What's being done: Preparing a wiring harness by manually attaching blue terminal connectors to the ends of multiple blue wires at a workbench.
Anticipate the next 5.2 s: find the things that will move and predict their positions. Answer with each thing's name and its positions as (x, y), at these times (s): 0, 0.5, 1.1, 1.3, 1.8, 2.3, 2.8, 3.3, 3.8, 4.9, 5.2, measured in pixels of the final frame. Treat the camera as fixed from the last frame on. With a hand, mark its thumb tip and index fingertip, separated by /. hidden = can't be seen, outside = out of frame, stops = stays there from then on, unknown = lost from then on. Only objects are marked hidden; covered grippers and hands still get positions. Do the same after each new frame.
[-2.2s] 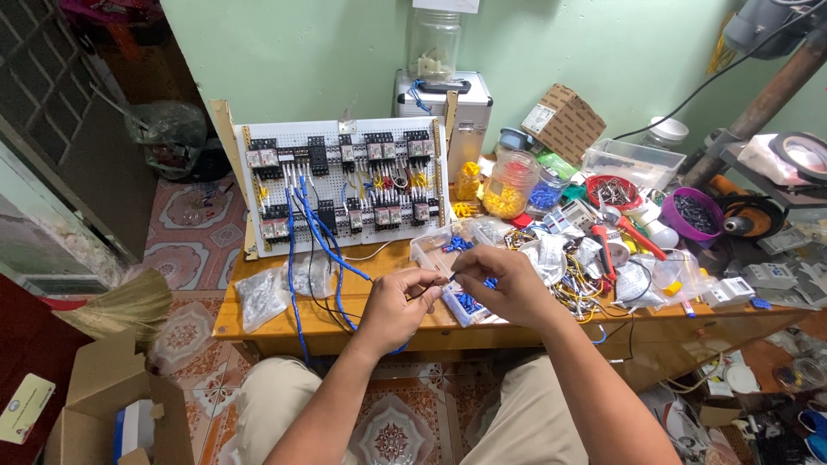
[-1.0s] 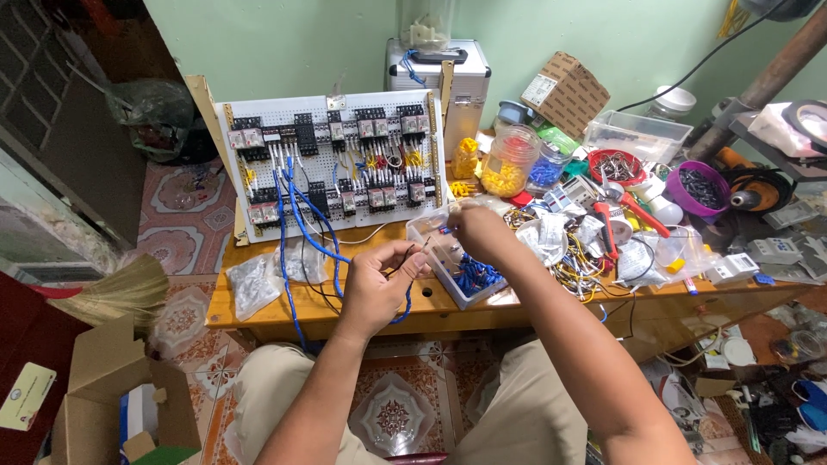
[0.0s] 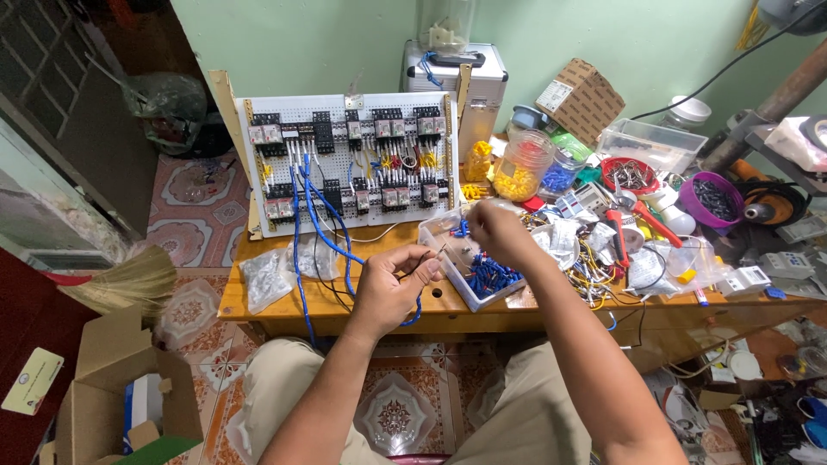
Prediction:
blue-wrapped cable with black wire end: (350, 256) (358, 256) (359, 260) (362, 259) (363, 257) (362, 256) (370, 256) (358, 270) (361, 259) (372, 262) (374, 262)
small white wire sleeve: hidden (464, 253) (460, 269) (460, 277) (459, 276) (455, 273) (441, 278) hidden hidden hidden hidden
small blue terminal connector: hidden hidden hidden hidden hidden hidden hidden hidden hidden (463, 282) (452, 303)
left hand: (440, 260)/(445, 259) (450, 269)/(455, 265) (451, 281)/(457, 279) (453, 290)/(459, 272) (453, 287)/(456, 277) (452, 273)/(455, 273) (438, 282)/(442, 279) (438, 298)/(445, 286) (429, 264)/(438, 262) (451, 286)/(456, 280) (452, 304)/(453, 284)
right hand: (471, 233)/(473, 226) (472, 249)/(470, 244) (469, 275)/(462, 259) (466, 280)/(470, 275) (469, 275)/(462, 272) (464, 278)/(462, 274) (448, 319)/(442, 290) (478, 236)/(476, 235) (469, 236)/(469, 233) (466, 284)/(465, 274) (455, 308)/(448, 293)

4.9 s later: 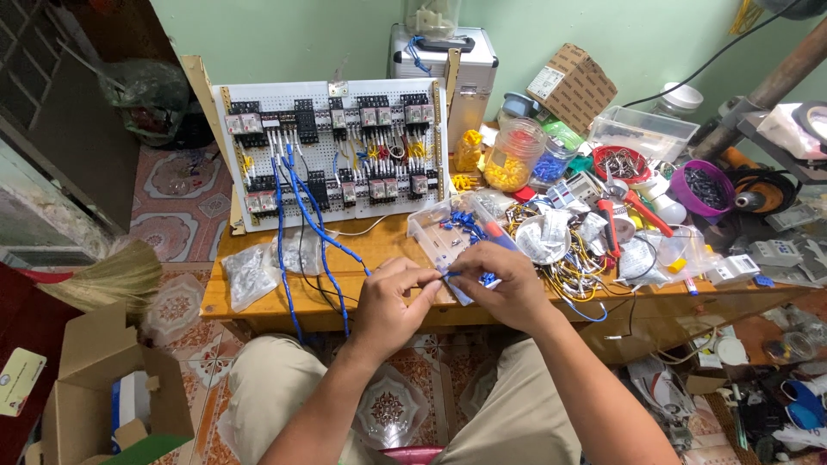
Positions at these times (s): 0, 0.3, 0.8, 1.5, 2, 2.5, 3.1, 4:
blue-wrapped cable with black wire end: (354, 256) (357, 256) (353, 252) (350, 245) (353, 244) (355, 243) (351, 244) (344, 221)
small blue terminal connector: (448, 275) (438, 297) (396, 275) hidden hidden hidden hidden hidden
small blue terminal connector: hidden hidden hidden hidden (459, 222) (442, 229) (432, 243) (440, 195)
left hand: (436, 280)/(441, 274) (437, 298)/(438, 277) (408, 267)/(419, 259) (411, 246)/(414, 247) (413, 247)/(416, 250) (417, 247)/(420, 250) (415, 251)/(418, 256) (429, 222)/(428, 213)
right hand: (452, 278)/(451, 267) (441, 302)/(434, 287) (462, 234)/(459, 226) (452, 211)/(450, 205) (457, 227)/(451, 212) (444, 235)/(438, 225) (443, 248)/(437, 240) (445, 197)/(436, 188)

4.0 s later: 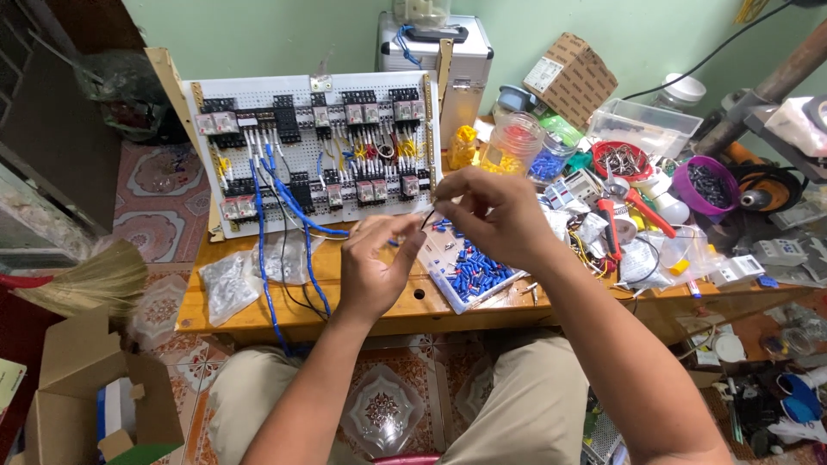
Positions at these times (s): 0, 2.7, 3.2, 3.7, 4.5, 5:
blue-wrapped cable with black wire end: (331, 232) hidden hidden (400, 262) (371, 250) (376, 246)
clear plastic box of blue terminals: (468, 258) (468, 258) (468, 258) (468, 258) (468, 258) (495, 246)
right hand: (440, 206)/(430, 196) (785, 346)/(796, 338) (759, 397)/(778, 400) unknown

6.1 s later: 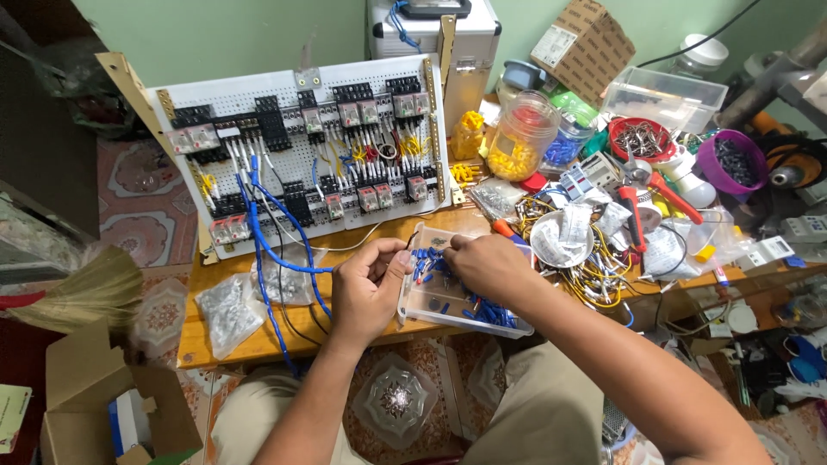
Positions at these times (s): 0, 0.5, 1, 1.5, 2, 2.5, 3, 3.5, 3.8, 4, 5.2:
blue-wrapped cable with black wire end: (302, 269) (312, 286) (341, 312) (330, 309) (330, 308) (336, 304) (328, 275) (339, 301) (340, 275) (343, 265) (347, 262)
left hand: (403, 252)/(406, 249) (407, 301)/(417, 288) (440, 358)/(450, 346) (443, 361)/(450, 346) (442, 364)/(448, 349) (451, 370)/(447, 350) (401, 326)/(399, 313) (448, 338)/(457, 333) (424, 277)/(433, 278) (415, 266)/(426, 268) (412, 267)/(422, 275)
right hand: (460, 259)/(461, 263) (483, 267)/(475, 251) (476, 352)/(472, 343) (475, 352)/(470, 343) (457, 358)/(462, 351) (455, 363)/(454, 348) (482, 368)/(476, 366) (472, 344)/(470, 340) (503, 281)/(510, 237) (505, 240)/(506, 208) (493, 250)/(483, 252)

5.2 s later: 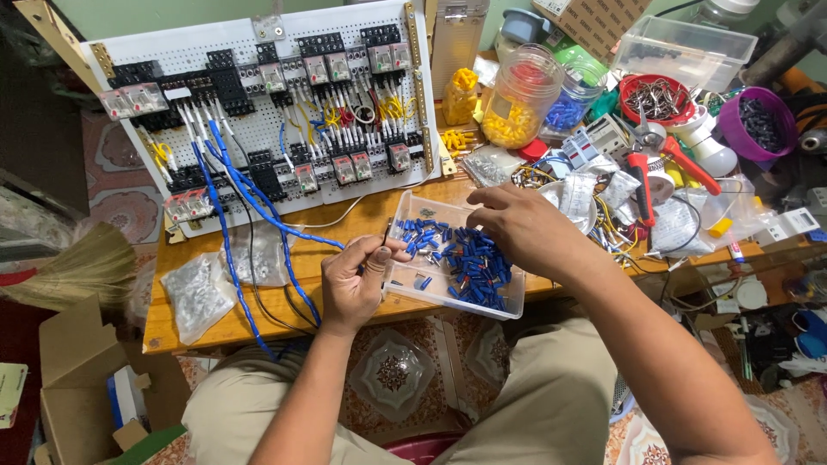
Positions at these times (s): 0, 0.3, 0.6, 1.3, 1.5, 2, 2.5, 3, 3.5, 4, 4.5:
blue-wrapped cable with black wire end: (314, 239) (316, 238) (311, 238) (303, 255) (300, 268) (279, 292) (290, 281) (297, 285) (293, 266) (306, 248) (315, 243)
small white wire sleeve: hidden hidden hidden hidden (440, 280) (429, 329) (430, 333) hidden hidden hidden hidden
left hand: (388, 245)/(401, 254) (387, 243)/(402, 252) (385, 241)/(400, 248) (399, 265)/(408, 276) (420, 297)/(430, 283) (416, 327)/(426, 314) (421, 338)/(426, 333) (440, 349)/(429, 323) (434, 309)/(428, 276) (406, 252)/(412, 253) (396, 256)/(406, 257)
right hand: (483, 224)/(473, 227) (460, 240)/(453, 237) (452, 243)/(448, 241) (475, 281)/(468, 259) (459, 288)/(446, 276) (450, 332)/(433, 324) (447, 329)/(444, 309) (448, 332)/(436, 318) (469, 283)/(452, 268) (488, 245)/(477, 247) (484, 249)/(479, 252)

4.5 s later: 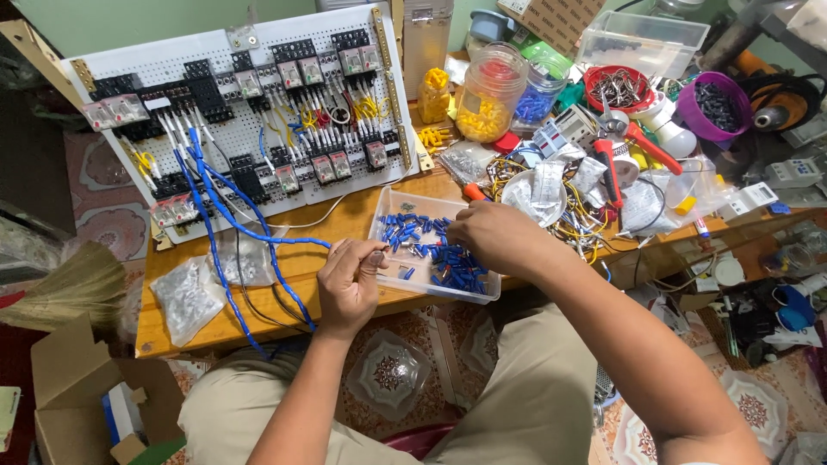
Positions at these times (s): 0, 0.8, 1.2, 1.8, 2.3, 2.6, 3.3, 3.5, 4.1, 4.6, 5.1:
blue-wrapped cable with black wire end: (297, 240) (291, 245) (289, 250) (278, 265) (268, 275) (267, 274) (274, 273) (272, 268) (253, 257) (257, 258) (285, 263)
small blue terminal connector: hidden hidden hidden (446, 235) (410, 275) (407, 278) (409, 292) (405, 306) (353, 306) hidden hidden
left hand: (376, 249)/(386, 250) (377, 251)/(386, 250) (375, 252)/(385, 252) (401, 275)/(407, 266) (406, 294)/(405, 290) (406, 298)/(405, 292) (407, 305)/(401, 295) (400, 316)/(396, 306) (369, 313)/(365, 288) (387, 331)/(384, 304) (415, 331)/(415, 320)
right hand: (463, 239)/(459, 243) (443, 249)/(443, 241) (444, 241)/(438, 232) (454, 227)/(445, 228) (425, 287)/(418, 269) (419, 292)/(416, 274) (422, 296)/(415, 289) (428, 296)/(422, 297) (436, 315)/(433, 319) (439, 322)/(438, 324) (437, 312)/(435, 313)

